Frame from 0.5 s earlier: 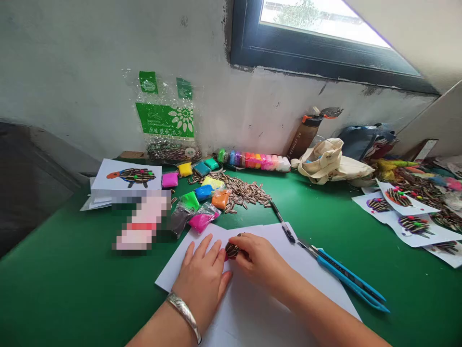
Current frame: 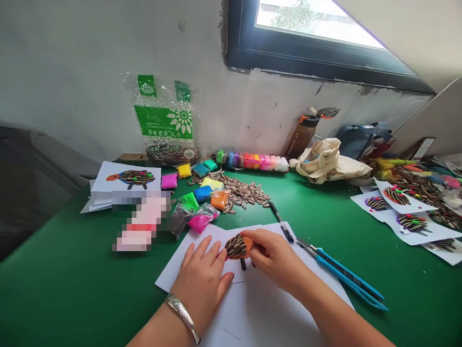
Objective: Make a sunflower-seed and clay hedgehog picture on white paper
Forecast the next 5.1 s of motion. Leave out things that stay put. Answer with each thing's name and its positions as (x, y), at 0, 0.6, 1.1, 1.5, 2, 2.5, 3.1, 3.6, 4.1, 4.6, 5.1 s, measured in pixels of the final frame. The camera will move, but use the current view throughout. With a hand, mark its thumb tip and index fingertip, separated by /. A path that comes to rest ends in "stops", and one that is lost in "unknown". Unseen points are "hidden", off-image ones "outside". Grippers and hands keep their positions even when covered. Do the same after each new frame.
striped sunflower seed: (242, 236) (253, 238) (247, 236) (243, 237) (249, 238) (246, 238) (246, 237) hidden hidden hidden hidden
striped sunflower seed: hidden hidden hidden hidden hidden hidden hidden hidden (245, 218) (249, 242) (251, 240)
left hand: (227, 269)/(228, 251) (229, 264)/(232, 244) (236, 267)/(240, 242) (241, 269)/(244, 243) unknown
right hand: (254, 248)/(238, 239) (258, 238)/(250, 242) (253, 235)/(246, 241) (251, 235)/(247, 244) (257, 237)/(254, 244) (254, 238)/(250, 247) (253, 236)/(251, 247) (233, 213)/(234, 217) (249, 215)/(246, 222) (255, 239)/(251, 245) (257, 238)/(252, 244)

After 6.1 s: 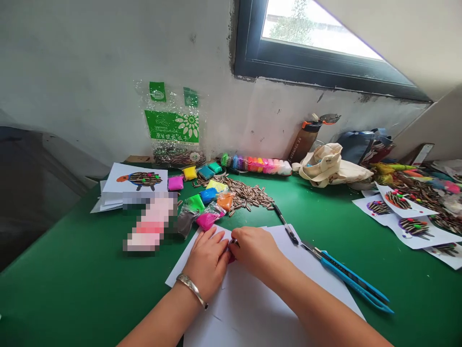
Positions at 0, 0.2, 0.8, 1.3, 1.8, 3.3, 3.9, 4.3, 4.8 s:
striped sunflower seed: (233, 241) (231, 242) (234, 244) (234, 248) (233, 251) hidden hidden hidden (240, 255)
left hand: (225, 249)/(232, 243) (224, 250)/(232, 244) (227, 261)/(234, 260) (228, 267)/(235, 258) (229, 268)/(234, 258) (233, 262)/(234, 249) (242, 260)/(247, 245) (245, 255)/(249, 256) (245, 255)/(244, 262)
right hand: (235, 244)/(238, 249) (235, 242)/(234, 247) (236, 239)/(233, 245) (238, 242)/(235, 248) (238, 244)/(235, 250) (275, 235)/(264, 229) (258, 239)/(248, 225) (242, 252)/(226, 238) (248, 255)/(237, 258)

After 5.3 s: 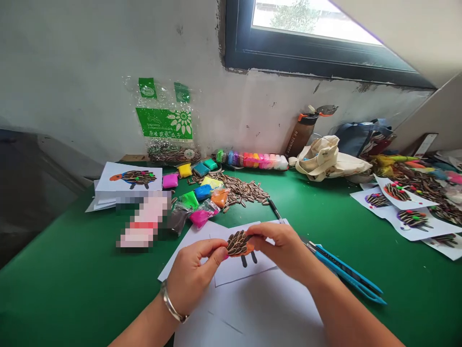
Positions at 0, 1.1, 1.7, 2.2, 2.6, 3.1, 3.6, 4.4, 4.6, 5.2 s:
striped sunflower seed: hidden hidden hidden hidden hidden hidden (246, 204) (249, 235) (245, 238) (241, 238)
left hand: (226, 249)/(230, 248) (224, 266)/(219, 236) stops
right hand: (253, 239)/(244, 244) (248, 230)/(246, 233) (248, 234)/(246, 239) (248, 235)/(247, 242) (252, 236)/(248, 240) (248, 237)/(246, 247) (251, 205)/(246, 210) (254, 232)/(248, 232) (248, 237)/(244, 237) (247, 238)/(239, 240)

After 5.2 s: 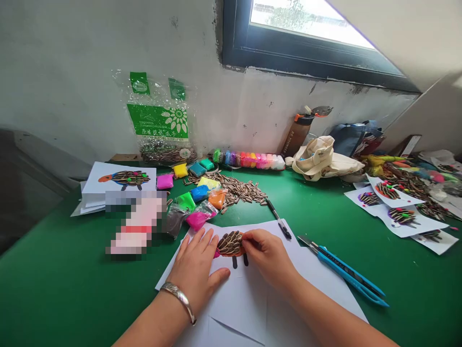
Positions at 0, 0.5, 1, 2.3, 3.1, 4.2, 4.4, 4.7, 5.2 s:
striped sunflower seed: hidden hidden hidden hidden (252, 212) (245, 245) stops
left hand: (222, 268)/(218, 238) (222, 268)/(219, 239) (223, 267)/(219, 238) (224, 272)/(217, 242) (223, 273)/(218, 248) (231, 266)/(231, 239) (233, 271)/(234, 241) (233, 274)/(238, 248) (234, 277)/(238, 251)
right hand: (247, 240)/(238, 242) (245, 243)/(239, 246) (251, 243)/(240, 241) (261, 207)/(254, 209) (258, 214)/(252, 216) (250, 249)/(240, 247) (249, 248)/(243, 253) (249, 248)/(243, 254) (249, 250)/(240, 247)

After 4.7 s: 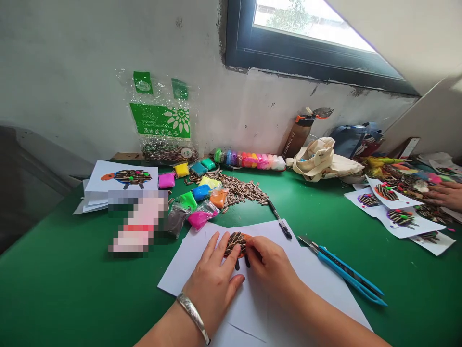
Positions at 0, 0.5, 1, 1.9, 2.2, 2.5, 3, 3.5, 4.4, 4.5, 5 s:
striped sunflower seed: hidden hidden hidden hidden hidden hidden (242, 188) (247, 235) stops
left hand: (235, 272)/(240, 247) (235, 275)/(239, 250) (235, 275)/(238, 248) (235, 274)/(239, 246) (235, 276)/(240, 246) (233, 268)/(235, 241) (230, 264)/(233, 243) (231, 260)/(233, 241) (246, 267)/(244, 239) stops
right hand: (250, 247)/(245, 253) (250, 249)/(242, 246) (252, 249)/(247, 254) (246, 243)/(236, 236) (251, 235)/(244, 225) (252, 203)/(244, 205) (248, 197)/(243, 199) (253, 234)/(248, 236) (254, 233)/(246, 237) (253, 233)/(246, 237) (252, 233)/(242, 230)

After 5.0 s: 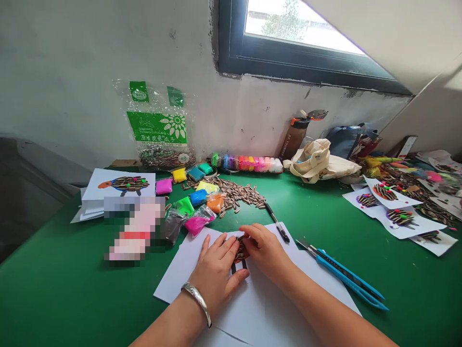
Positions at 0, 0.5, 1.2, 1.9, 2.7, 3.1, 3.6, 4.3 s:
striped sunflower seed: hidden hidden hidden hidden (231, 247) (240, 249) (246, 240) (243, 241)
left hand: (243, 270)/(243, 243) (243, 271)/(243, 244) (241, 272)/(241, 243) (238, 265)/(237, 239) (229, 261)/(241, 258) (229, 263)/(240, 252) (233, 266)/(239, 243) (237, 268)/(242, 245)
right hand: (249, 238)/(239, 235) (250, 238)/(243, 245) (250, 224)/(246, 227) (241, 213)/(240, 218) (237, 259)/(228, 256) (245, 251)/(242, 255) (253, 240)/(246, 244) (250, 239)/(246, 249)

